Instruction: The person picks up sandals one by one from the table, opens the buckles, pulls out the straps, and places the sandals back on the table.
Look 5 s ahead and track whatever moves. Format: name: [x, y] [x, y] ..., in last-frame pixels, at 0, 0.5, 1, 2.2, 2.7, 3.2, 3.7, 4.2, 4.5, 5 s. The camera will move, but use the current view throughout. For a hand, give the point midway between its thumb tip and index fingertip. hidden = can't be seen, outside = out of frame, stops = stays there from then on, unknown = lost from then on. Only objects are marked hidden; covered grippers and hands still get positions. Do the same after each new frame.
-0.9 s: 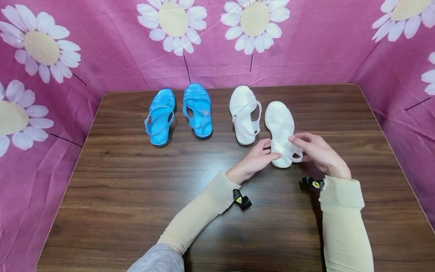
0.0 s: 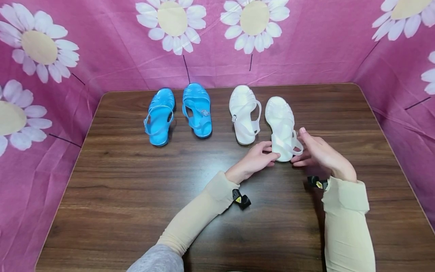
white jelly sandal: [281, 129] [281, 118] stops
left hand: [283, 149] [284, 144] [283, 144] [230, 104] [230, 109] [235, 119] stops
right hand: [304, 134] [300, 136] [298, 133] [310, 115] [278, 108] [267, 116] [260, 121] stops

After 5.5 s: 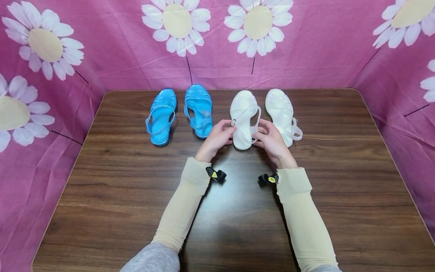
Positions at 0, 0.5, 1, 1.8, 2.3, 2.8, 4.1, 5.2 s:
white jelly sandal: [243, 120] [243, 124] [243, 127] [238, 142] [236, 153] [236, 156] stops
left hand: [240, 124] [239, 129] [239, 133] [233, 150] [232, 161] [235, 167] [233, 171] [232, 172]
right hand: [261, 126] [260, 129] [261, 133] [256, 150] [254, 162] [255, 166] [230, 161] [231, 167]

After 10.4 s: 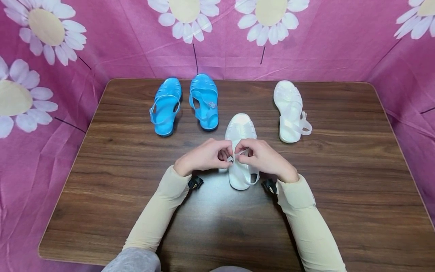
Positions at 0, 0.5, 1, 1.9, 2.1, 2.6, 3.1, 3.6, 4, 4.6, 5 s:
right hand: [242, 157] [242, 157] [242, 156] [242, 155] [242, 155] [242, 155] [242, 155] [243, 155] [243, 154] [246, 153] [255, 147]

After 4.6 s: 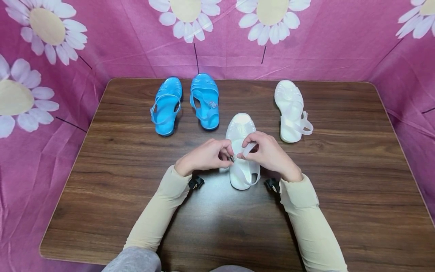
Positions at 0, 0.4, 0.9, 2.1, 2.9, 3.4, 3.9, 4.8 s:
left hand: [236, 162] [236, 160] [234, 158] [232, 158] [234, 158] [232, 154] [236, 153] [241, 152]
right hand: [247, 152] [256, 147] [252, 151] [241, 157] [256, 140] [260, 146] [255, 159] [252, 160]

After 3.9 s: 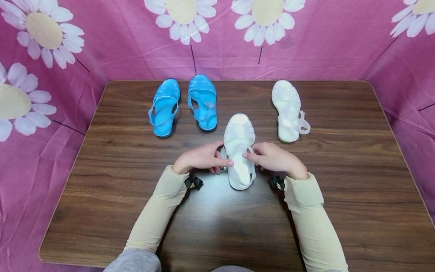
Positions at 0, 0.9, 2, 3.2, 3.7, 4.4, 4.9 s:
white jelly sandal: [239, 151] [239, 150] [241, 141] [246, 125] [246, 123] [248, 119] [248, 119]
left hand: [234, 153] [239, 152] [236, 142] [239, 140] stops
right hand: [253, 159] [250, 160] [252, 154] [256, 136] [259, 132] [260, 129] [259, 136]

